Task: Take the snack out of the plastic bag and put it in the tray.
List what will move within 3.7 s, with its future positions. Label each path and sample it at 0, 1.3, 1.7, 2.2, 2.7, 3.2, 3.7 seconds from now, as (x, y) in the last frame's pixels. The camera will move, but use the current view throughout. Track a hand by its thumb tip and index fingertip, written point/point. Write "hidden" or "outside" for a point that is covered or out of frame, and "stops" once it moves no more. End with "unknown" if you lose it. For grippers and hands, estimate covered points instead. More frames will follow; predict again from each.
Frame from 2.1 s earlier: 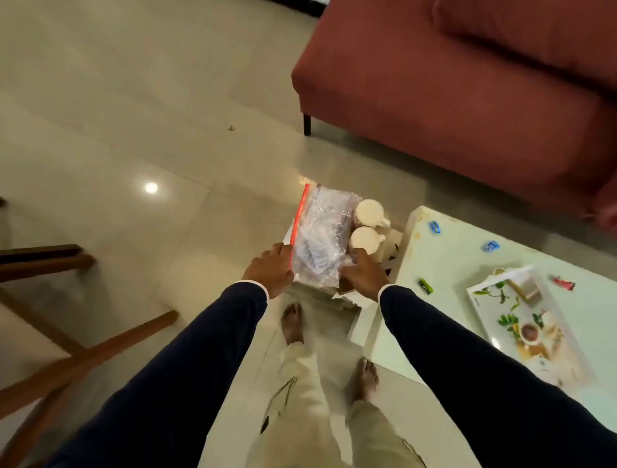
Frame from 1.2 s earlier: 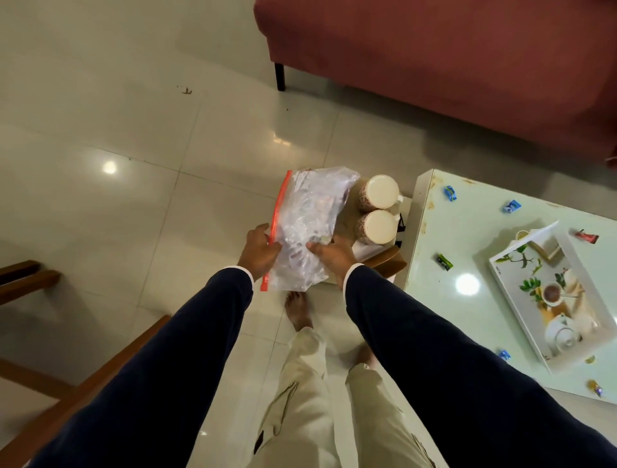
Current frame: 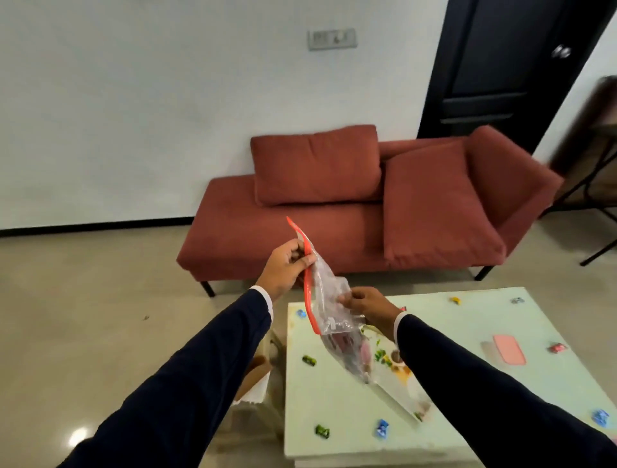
clear zip bag with red seal: (333, 304) (412, 274) (442, 277) (433, 289) (439, 294) (429, 277) (449, 257)
left hand: (310, 260)/(309, 259) (395, 237)/(401, 240) (408, 241)/(414, 243) (414, 249)/(415, 251) (414, 256)/(414, 260) (383, 249)/(390, 255) (405, 229)/(409, 232)
right hand: (337, 302)/(340, 307) (408, 240)/(396, 229) (423, 247)/(410, 235) (423, 244)/(420, 245) (424, 248)/(420, 252) (459, 232)/(453, 231) (442, 243)/(433, 239)

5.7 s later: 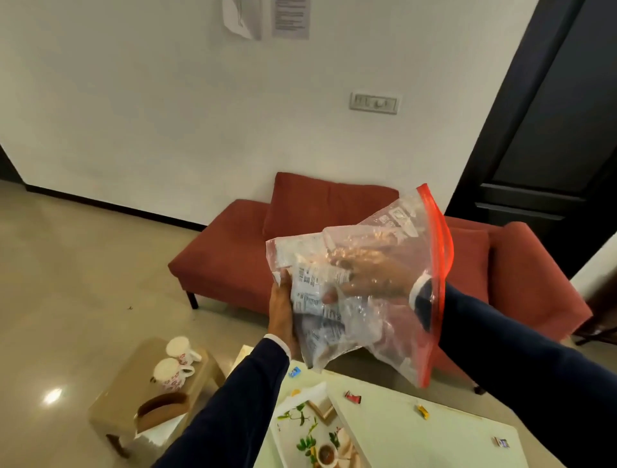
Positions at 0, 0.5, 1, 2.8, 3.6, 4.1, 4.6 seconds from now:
clear zip bag with red seal: (366, 290) (321, 289) (261, 317) (287, 394) (332, 462) outside (310, 464)
pink snack packet: hidden (319, 269) (349, 286) (274, 397) stops
dark red aloo bhujia packet: hidden (251, 282) (193, 324) (238, 367) (284, 394) (283, 414) (301, 427)
salted peanuts packet: hidden (265, 313) (206, 350) (238, 395) (272, 426) (262, 459) (257, 451)
pink snack packet: hidden (282, 350) (225, 381) (244, 435) outside outside outside
left hand: (289, 268)/(302, 271) (253, 301)/(260, 311) (195, 335)/(197, 345) (233, 381)/(242, 385) (263, 401)/(275, 410) (267, 419)/(280, 435) (260, 422)/(267, 437)

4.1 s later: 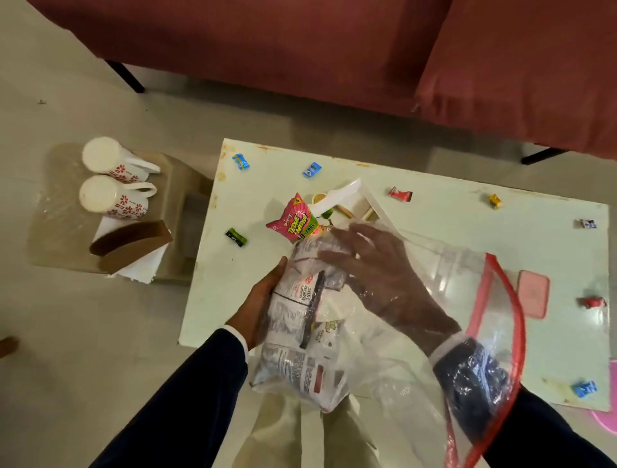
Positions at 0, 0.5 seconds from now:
clear zip bag with red seal: (386, 323) (364, 300)
dark red aloo bhujia packet: (321, 256) (362, 280)
salted peanuts packet: (294, 307) (284, 292)
pink snack packet: (301, 367) (291, 340)
left hand: (291, 259)/(314, 269) (280, 258)/(294, 269)
right hand: (342, 273)/(320, 244) (376, 261)/(381, 268)

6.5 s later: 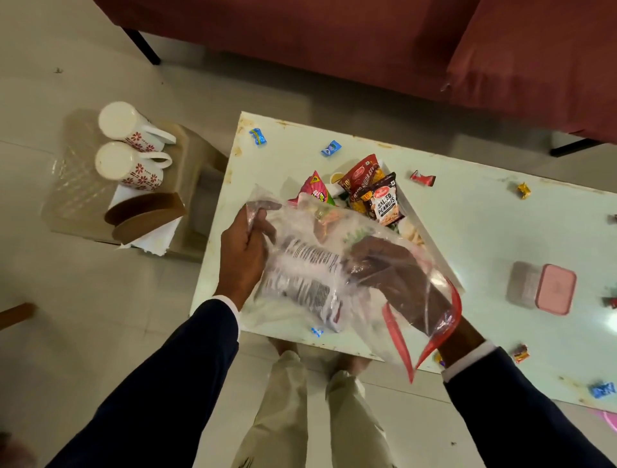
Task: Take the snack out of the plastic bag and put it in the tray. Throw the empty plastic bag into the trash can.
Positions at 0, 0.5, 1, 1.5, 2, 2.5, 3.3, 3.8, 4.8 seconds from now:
clear zip bag with red seal: (342, 275) (320, 279) (330, 278) (173, 197) (193, 200) (235, 218) (501, 417) outside outside
pink snack packet: hidden hidden (339, 258) (366, 235) (342, 228) (336, 225) stops
left hand: (261, 210)/(277, 208) (261, 260)/(249, 223) (293, 276)/(291, 229) (172, 248)/(181, 241) (185, 242)/(191, 229) (222, 247)/(224, 238) outside unknown

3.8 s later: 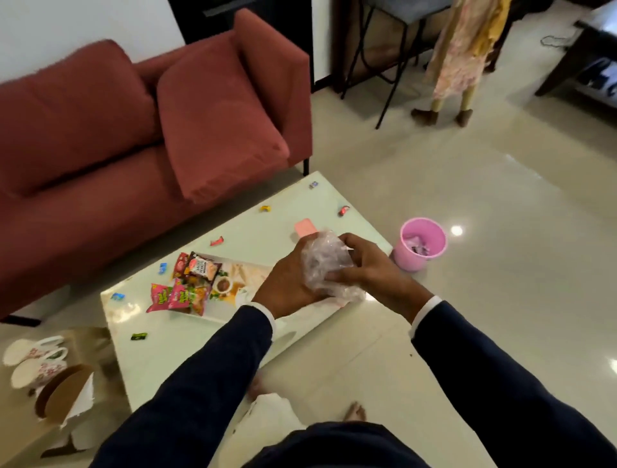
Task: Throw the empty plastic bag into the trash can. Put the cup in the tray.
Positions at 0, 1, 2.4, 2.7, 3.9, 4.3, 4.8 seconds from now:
clear zip bag with red seal: (328, 262) (435, 216) (416, 241) (416, 241) hidden hidden hidden
left hand: (346, 292)/(328, 238) (448, 218)/(436, 200) (416, 237)/(416, 223) (413, 223)/(410, 208) (263, 362)/(221, 349) (164, 360)/(124, 354) (49, 378)/(22, 369)
right hand: (326, 277)/(327, 255) (438, 210)/(434, 196) (428, 236)/(423, 231) (437, 217)/(432, 209) (274, 308)/(240, 288) (183, 296)/(150, 282) (75, 328)/(49, 317)

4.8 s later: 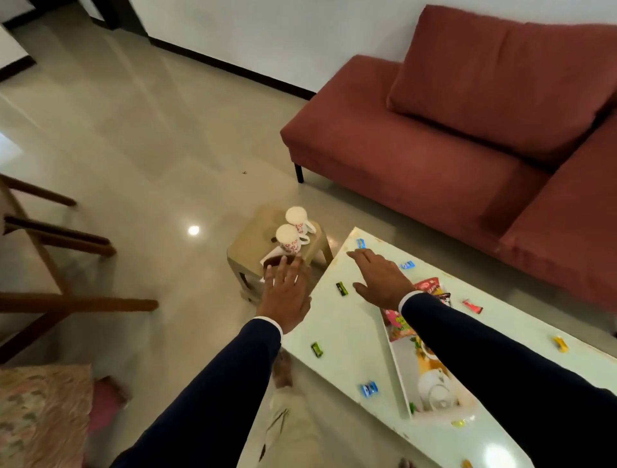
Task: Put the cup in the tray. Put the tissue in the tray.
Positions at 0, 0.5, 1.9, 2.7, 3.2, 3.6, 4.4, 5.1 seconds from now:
white mug with red flowers: (288, 238) (287, 233) (335, 267) (416, 355) (416, 346) (419, 342) (409, 338) (409, 338)
white mug with red flowers: (298, 219) (297, 216) (408, 333) (439, 350) (434, 338) (438, 334) (450, 340) (450, 340)
brown wooden napkin holder: (277, 262) (277, 262) (277, 262) (277, 262) (277, 262) (277, 262) (288, 264) (232, 272)
left hand: (308, 295)/(305, 267) (286, 238)/(276, 218) (336, 262)/(326, 254) (418, 374)/(425, 342) (424, 367)/(419, 333) (419, 341)/(412, 323) (280, 271)/(277, 257) (228, 273)/(225, 275)
right hand: (354, 287)/(351, 255) (297, 220)/(292, 202) (394, 322)/(409, 313) (450, 368)/(455, 338) (451, 357)/(444, 323) (441, 334)/(441, 317) (294, 295)/(293, 289) (279, 290)/(282, 264)

